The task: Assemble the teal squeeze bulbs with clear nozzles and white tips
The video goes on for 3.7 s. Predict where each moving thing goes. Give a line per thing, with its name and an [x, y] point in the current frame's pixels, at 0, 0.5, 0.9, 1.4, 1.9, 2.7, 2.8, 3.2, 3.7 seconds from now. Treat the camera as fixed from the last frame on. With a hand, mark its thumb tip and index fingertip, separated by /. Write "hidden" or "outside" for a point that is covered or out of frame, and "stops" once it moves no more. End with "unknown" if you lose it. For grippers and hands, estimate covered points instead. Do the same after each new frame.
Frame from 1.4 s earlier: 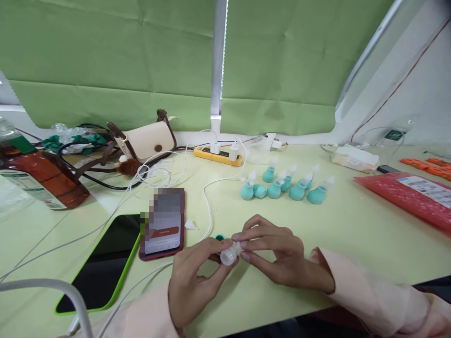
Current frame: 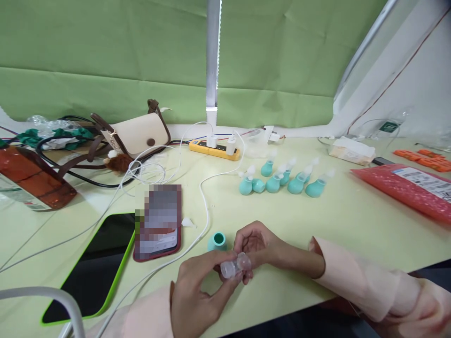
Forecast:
teal squeeze bulb: [217, 244] [217, 244] [229, 236] [247, 226] [247, 244] [243, 236] [242, 238] [240, 244] [243, 241]
clear plastic nozzle: [235, 267] [229, 272] [208, 241] [214, 240] [222, 255] [219, 250] [218, 253] [223, 251] [217, 248]
left hand: [238, 274]/[240, 263] [231, 281]/[229, 270] [212, 252]/[208, 242] [218, 248]/[221, 234] [229, 253]/[217, 271] [227, 252]/[220, 268] [225, 253]/[222, 264] [222, 256]/[227, 242] [228, 254]/[227, 252]
right hand: [243, 268]/[239, 260] [238, 261]/[230, 235] [227, 254]/[223, 233] [247, 240]/[238, 220] [248, 259]/[238, 242] [239, 244]/[241, 238] [237, 242]/[241, 240] [232, 236]/[241, 242] [241, 252]/[233, 239]

